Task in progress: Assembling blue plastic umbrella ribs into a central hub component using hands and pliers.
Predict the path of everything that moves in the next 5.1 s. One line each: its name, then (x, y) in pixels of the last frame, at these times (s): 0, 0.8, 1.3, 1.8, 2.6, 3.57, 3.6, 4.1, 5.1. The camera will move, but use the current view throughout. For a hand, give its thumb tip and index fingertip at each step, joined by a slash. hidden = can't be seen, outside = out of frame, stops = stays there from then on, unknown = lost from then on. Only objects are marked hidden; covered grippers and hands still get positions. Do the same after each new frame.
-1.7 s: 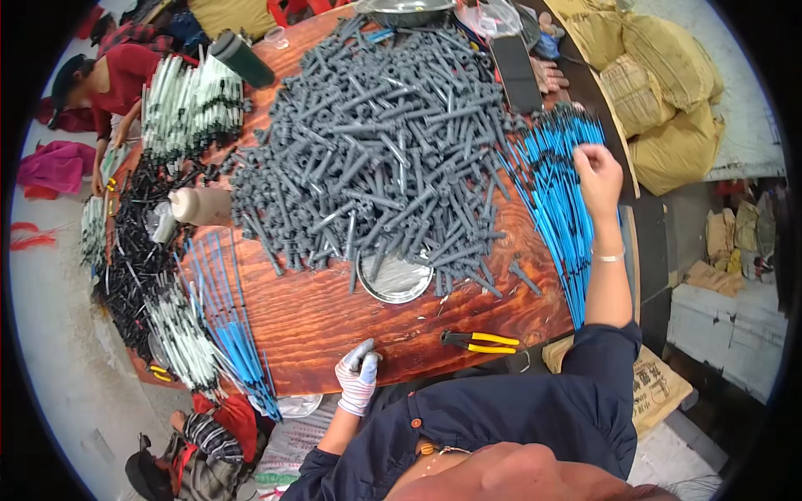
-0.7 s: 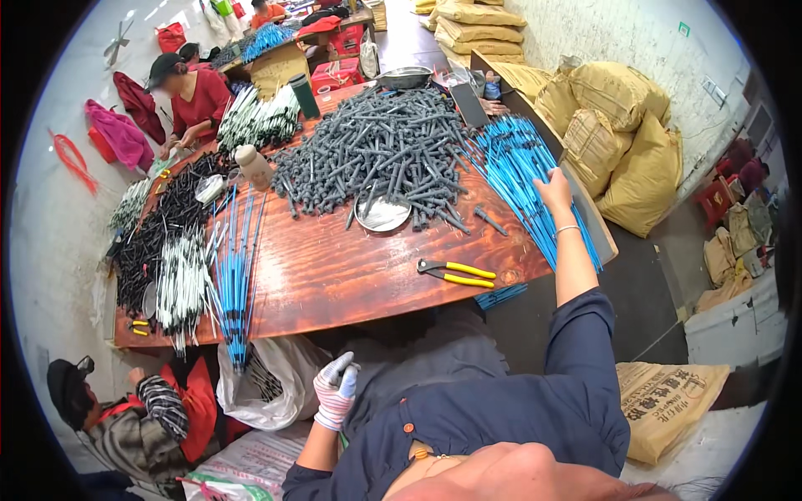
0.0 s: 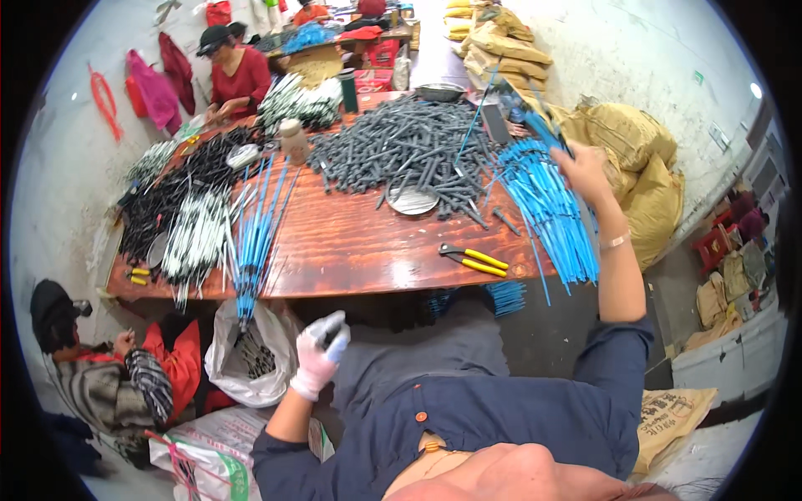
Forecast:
bundle of blue umbrella ribs: (546, 135) (367, 270) (353, 251) (310, 255) (366, 241) (386, 220) (383, 225) (352, 246) (360, 216)
left hand: (347, 335)/(341, 318) (310, 266)/(308, 266) (308, 246)/(315, 240) (282, 238)/(289, 237) (352, 222)/(347, 229) (383, 209)/(376, 205) (380, 208)/(374, 206) (344, 239)/(346, 230) (372, 210)/(360, 199)
right hand: (551, 153)/(560, 165) (442, 243)/(448, 249) (410, 257)/(414, 264) (409, 215)/(410, 234) (435, 209)/(438, 205) (434, 231)/(432, 223) (430, 232)/(428, 224) (525, 186)/(525, 186) (439, 222)/(435, 216)

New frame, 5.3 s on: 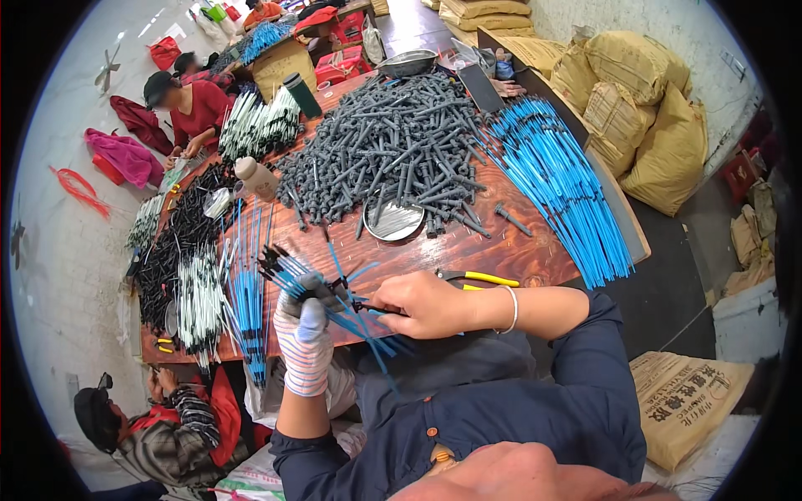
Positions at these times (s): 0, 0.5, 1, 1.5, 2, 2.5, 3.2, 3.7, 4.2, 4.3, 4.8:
bundle of blue umbrella ribs: (328, 298) (306, 320) (305, 329) (307, 317) (329, 315) (295, 334) (331, 333) (338, 417) (427, 411) (436, 393) (415, 350)
left hand: (319, 300)/(317, 284) (289, 309)/(287, 305) (279, 322)/(287, 309) (296, 305)/(298, 293) (304, 295)/(313, 289) (296, 330)/(295, 317) (326, 344)/(332, 328) (348, 421)/(347, 400) (441, 441)/(448, 437) (444, 423)/(449, 418) (425, 370)/(430, 361)
right hand: (387, 321)/(382, 309) (440, 172)/(445, 174) (508, 164)/(509, 161) (491, 154)/(495, 154) (385, 304)/(385, 298) (514, 190)/(526, 190) (360, 331)/(363, 316) (484, 262)/(483, 245) (408, 381)/(396, 371) (423, 366)/(410, 356) (404, 235)/(406, 234)

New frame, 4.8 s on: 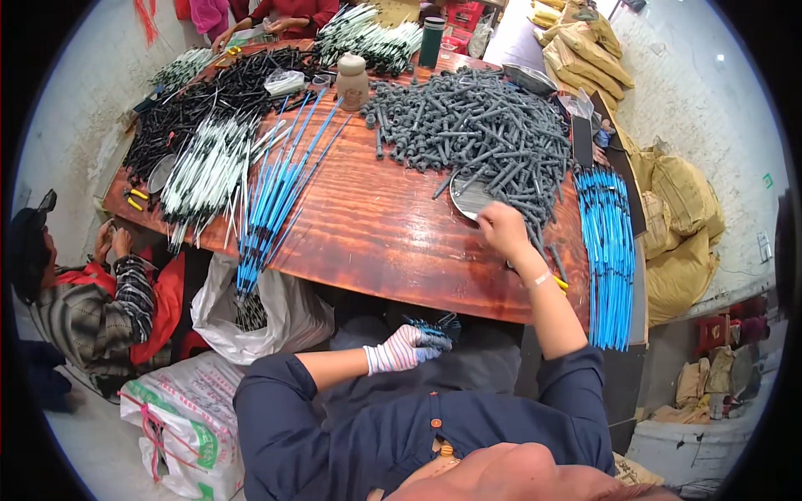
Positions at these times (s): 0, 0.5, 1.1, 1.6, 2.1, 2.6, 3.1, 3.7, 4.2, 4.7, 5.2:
bundle of blue umbrella ribs: (436, 331) (429, 340) (441, 304) (441, 305) (440, 305) (443, 306) (445, 305) (449, 306) (450, 303) (446, 306) (436, 310)
thin metal wire: hidden (465, 221) (465, 308) (466, 302) (466, 300) (459, 301) (458, 303) (455, 303) (456, 299) (451, 294) hidden
left hand: (437, 354)/(447, 348) (431, 353)/(446, 346) (445, 322)/(455, 308) (449, 321)/(454, 306) (447, 320)/(455, 308) (447, 321)/(457, 308) (448, 324)/(458, 309) (451, 326)/(463, 303) (442, 294)/(463, 299) (444, 291)/(460, 301) (446, 325)/(452, 313)
right hand: (481, 220)/(481, 220) (478, 226)/(475, 222) (491, 312)/(483, 304) (492, 310)/(484, 300) (493, 308)/(485, 301) (478, 312)/(475, 303) (483, 309)/(475, 299) (476, 308)/(471, 299) (479, 306)/(470, 294) (477, 304)/(460, 283) (482, 206)/(484, 205)

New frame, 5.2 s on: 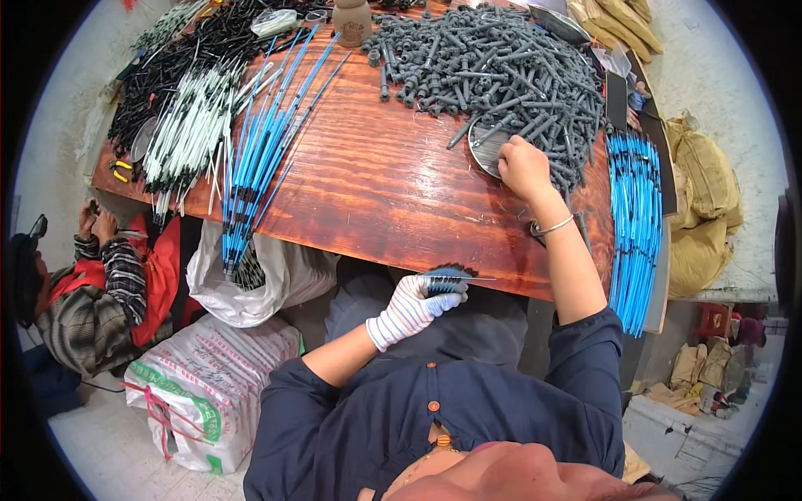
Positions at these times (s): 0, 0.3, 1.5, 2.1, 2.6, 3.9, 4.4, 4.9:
thin metal wire: hidden hidden (481, 255) (481, 255) (476, 255) (480, 261) (488, 250) (464, 249)
left hand: (457, 300)/(464, 286) (433, 260)/(464, 276) (425, 247)/(466, 274) (430, 256)/(462, 261) (432, 256)/(462, 261) (439, 260)/(470, 272) stops
right hand: (504, 159)/(506, 158) (489, 152)/(491, 151) (514, 275)/(497, 257) (508, 275)/(495, 259) (514, 270)/(488, 251) (506, 271)/(492, 259) (516, 256)/(523, 251) (506, 259)/(505, 253)

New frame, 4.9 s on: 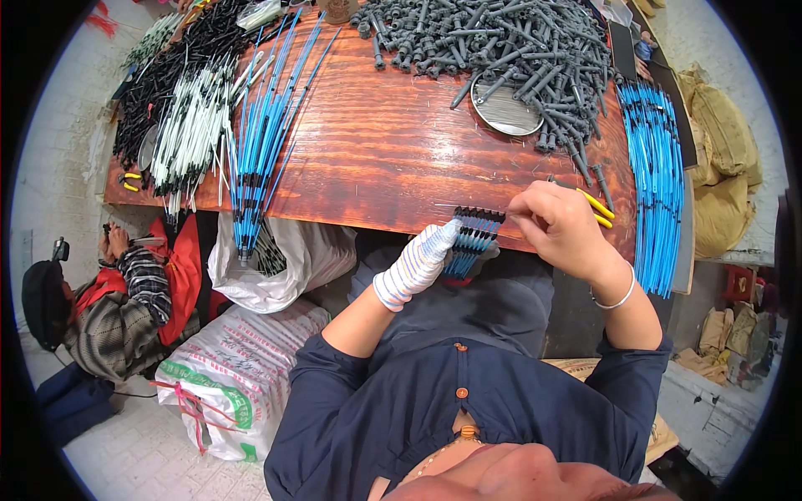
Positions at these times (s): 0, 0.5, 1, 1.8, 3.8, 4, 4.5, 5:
bundle of blue umbrella ribs: (472, 239) (464, 271) (404, 366) (479, 237) (460, 235) stops
thin metal wire: (479, 233) (484, 275) (397, 452) hidden (476, 230) (475, 226) (472, 225) (476, 233)
thin metal wire: (476, 209) (479, 266) (364, 457) hidden (487, 226) (486, 220) (482, 219) (471, 227)
left hand: (450, 217)/(488, 233) (475, 293)/(488, 275) (438, 346)/(466, 378) (488, 255)/(494, 245) (465, 265)/(480, 238) stops
right hand: (522, 216)/(520, 210) (542, 224)/(544, 205) (468, 363)/(430, 275) (501, 214)/(524, 210) (516, 116)/(515, 114) (519, 116)/(517, 114) (520, 111)/(519, 110) (534, 138)/(526, 135)

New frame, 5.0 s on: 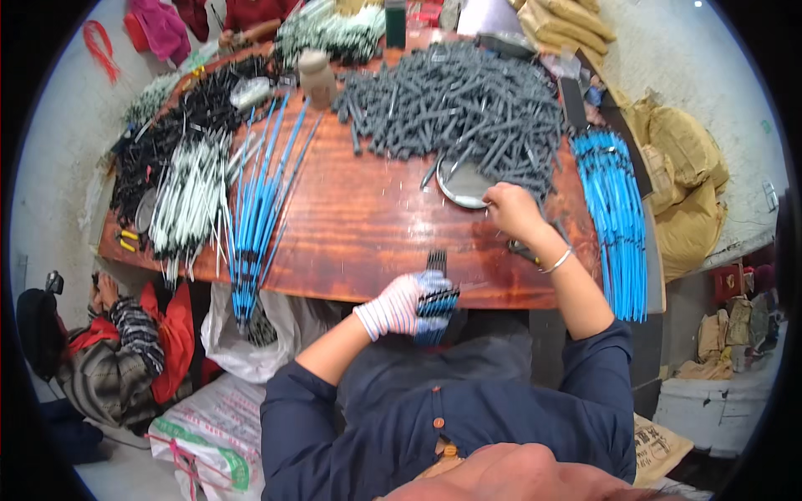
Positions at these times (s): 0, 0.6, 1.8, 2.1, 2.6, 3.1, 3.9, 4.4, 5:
thin metal wire: (450, 298) (455, 305) (456, 311) (456, 312) (457, 312) (458, 313) hidden hidden hidden
thin metal wire: (445, 293) (462, 300) (460, 305) (461, 306) (462, 308) (463, 308) (465, 308) stops
thin metal wire: (484, 208) (473, 261) (470, 260) (470, 260) (468, 259) (467, 258) (445, 252) (438, 254) (434, 254)
right hand: (496, 206)/(489, 204) (497, 265)/(493, 263) stops

